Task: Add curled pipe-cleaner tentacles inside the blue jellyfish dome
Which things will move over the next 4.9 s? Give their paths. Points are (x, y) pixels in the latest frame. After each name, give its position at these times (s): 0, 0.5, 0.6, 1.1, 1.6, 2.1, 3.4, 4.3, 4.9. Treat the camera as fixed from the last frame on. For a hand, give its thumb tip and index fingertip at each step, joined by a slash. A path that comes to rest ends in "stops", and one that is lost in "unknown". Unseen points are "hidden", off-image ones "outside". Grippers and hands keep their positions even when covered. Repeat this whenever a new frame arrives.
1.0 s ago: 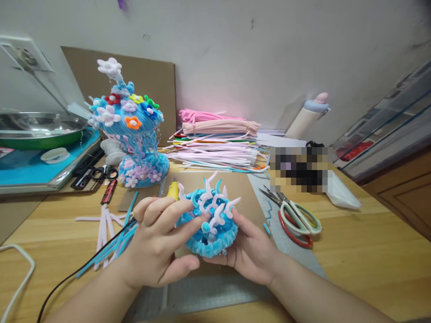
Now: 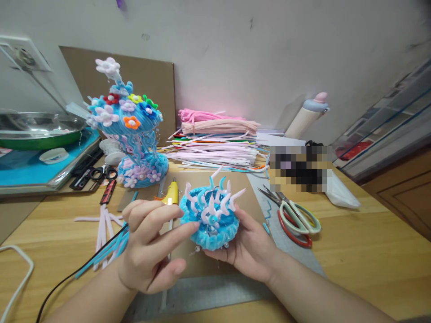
small blue pipe-cleaner jellyfish dome: (210, 219) (214, 214) (215, 214) (215, 217) (216, 249) (223, 252) (203, 241) (211, 244) (211, 244)
curled blue pipe-cleaner tentacle: (267, 214) (267, 214) (267, 214) (267, 214) (267, 214) (267, 214) (267, 214) (265, 209) (241, 204)
left hand: (182, 258)/(197, 226) (178, 226)/(184, 218) (181, 228)/(185, 219) (181, 239)/(185, 227) unknown
right hand: (227, 204)/(207, 210) (234, 201)/(214, 206) (234, 201)/(214, 206) (241, 204)/(220, 217) (229, 204)/(207, 221) (228, 204)/(211, 230) (276, 281)/(262, 276) (260, 206)/(260, 212) (240, 204)/(237, 205)

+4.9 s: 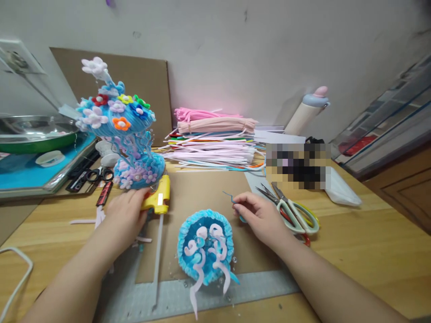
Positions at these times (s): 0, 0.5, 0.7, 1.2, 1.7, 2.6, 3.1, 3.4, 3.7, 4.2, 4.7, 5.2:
yellow hot glue gun: (158, 198) (156, 197) (155, 197) (154, 210) (156, 213) (157, 213) (157, 212) (158, 213) (157, 213) (157, 213) (158, 213) (152, 203)
curled blue pipe-cleaner tentacle: (235, 205) (233, 201) (225, 194) (214, 202) (212, 207) (213, 208) (213, 208) (215, 207) (215, 207) (215, 207) (215, 207) (225, 198)
right hand: (235, 205)/(233, 205) (236, 204)/(231, 206) (229, 197)/(224, 199) (225, 210)/(219, 211) (225, 216)/(218, 217) (226, 216)/(218, 218) (225, 216)/(218, 218) (227, 215)/(220, 218) (226, 213)/(220, 215) (226, 215)/(219, 216) (226, 216)/(219, 218) (232, 204)/(230, 205)

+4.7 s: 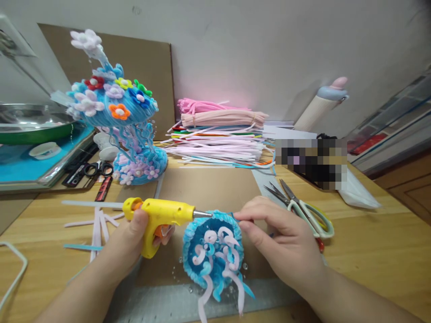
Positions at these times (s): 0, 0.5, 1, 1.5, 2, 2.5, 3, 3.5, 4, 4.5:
small blue pipe-cleaner jellyfish dome: (213, 250) (213, 250) (213, 250) (213, 250) (213, 251) (216, 254) (206, 240) (205, 241) (209, 251) (212, 263)
yellow hot glue gun: (160, 214) (154, 203) (168, 195) (166, 202) stops
curled blue pipe-cleaner tentacle: (232, 214) (241, 201) (243, 182) (249, 178) (258, 177) (249, 180) (245, 188) (245, 220) (245, 214) (238, 238)
left hand: (142, 210)/(163, 236) (150, 200)/(164, 213) (158, 204)/(166, 190) (186, 198)/(191, 190) (211, 225)/(214, 217) (214, 227)/(211, 215) (200, 231)/(199, 214) (197, 239)/(194, 215) (195, 237)/(202, 219) (200, 255)/(206, 226)
right hand: (239, 220)/(232, 223) (246, 207)/(243, 208) (249, 187)/(244, 189) (257, 182)/(251, 184) (262, 178)/(257, 182) (253, 181)/(250, 186) (250, 193)/(247, 193) (261, 226)/(247, 226) (264, 220)/(250, 223) (261, 245)/(245, 252)

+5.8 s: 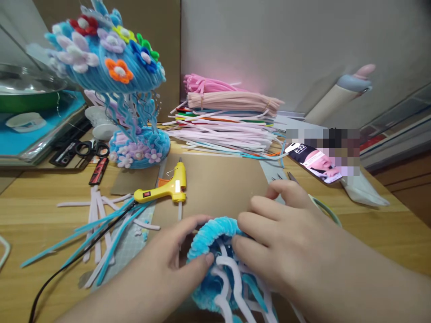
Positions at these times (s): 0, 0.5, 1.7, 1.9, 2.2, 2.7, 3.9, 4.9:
small blue pipe-cleaner jellyfish dome: (221, 265) (220, 266) (217, 257) (218, 262) (219, 265) (218, 266) (215, 272) (219, 271)
curled blue pipe-cleaner tentacle: hidden hidden (262, 236) (264, 244) (256, 244) (243, 233) (246, 247) (251, 233)
left hand: (217, 253)/(221, 221) (215, 254)/(219, 218) (208, 228)/(214, 213) (211, 226)/(217, 215) (215, 229)/(220, 215) (216, 227)/(223, 215) (209, 230)/(215, 221) (204, 220)/(206, 210)
right hand: (238, 244)/(252, 257) (238, 236)/(249, 254) (267, 231)/(252, 216) (263, 256)/(249, 233) (249, 255)/(242, 252) (242, 234)/(226, 236) (239, 250)/(232, 246) (245, 238)/(237, 240)

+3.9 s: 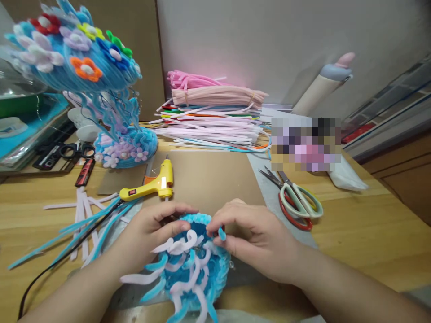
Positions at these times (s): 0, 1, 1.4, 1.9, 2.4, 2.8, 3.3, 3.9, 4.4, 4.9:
small blue pipe-cleaner jellyfish dome: (195, 260) (197, 259) (201, 260) (197, 255) (195, 255) (195, 256) (192, 252) stops
curled blue pipe-cleaner tentacle: (222, 234) (228, 222) (237, 240) (228, 241) (225, 240) (220, 242) (220, 228) (223, 242) (225, 250) (226, 243)
left hand: (191, 222)/(198, 214) (183, 213)/(188, 203) (189, 245)/(194, 212) (182, 228)/(194, 209) (176, 227)/(197, 208) (181, 225)/(199, 208) (188, 220)/(189, 205) (179, 214)/(177, 200) (181, 219)/(180, 209) (180, 220)/(182, 210)
right hand: (216, 238)/(208, 234) (223, 227)/(214, 229) (233, 240)/(221, 244) (227, 241)/(215, 244) (226, 240)/(215, 243) (223, 247)/(216, 255) (219, 236)/(219, 239) (221, 245)/(215, 247) (223, 250)/(218, 253) (224, 243)/(218, 246)

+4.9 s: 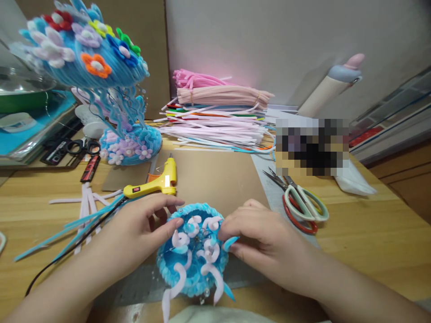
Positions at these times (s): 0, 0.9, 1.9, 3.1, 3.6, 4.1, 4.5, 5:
curled blue pipe-cleaner tentacle: (230, 243) (237, 244) (233, 251) (244, 262) (250, 266) (251, 263) (255, 267) (258, 268)
left hand: (184, 218)/(185, 209) (183, 219)/(186, 209) (182, 218)/(183, 212) (178, 225)/(190, 211) (180, 224)/(190, 213) (176, 225)/(189, 215) (177, 226)/(189, 217) (179, 228)/(190, 218)
right hand: (227, 243)/(222, 245) (225, 249)/(216, 250) (228, 247)/(216, 248) (229, 256)/(225, 260) (233, 253)/(232, 262) (232, 251)/(235, 260) (235, 250)/(237, 263) (237, 248)/(239, 262)

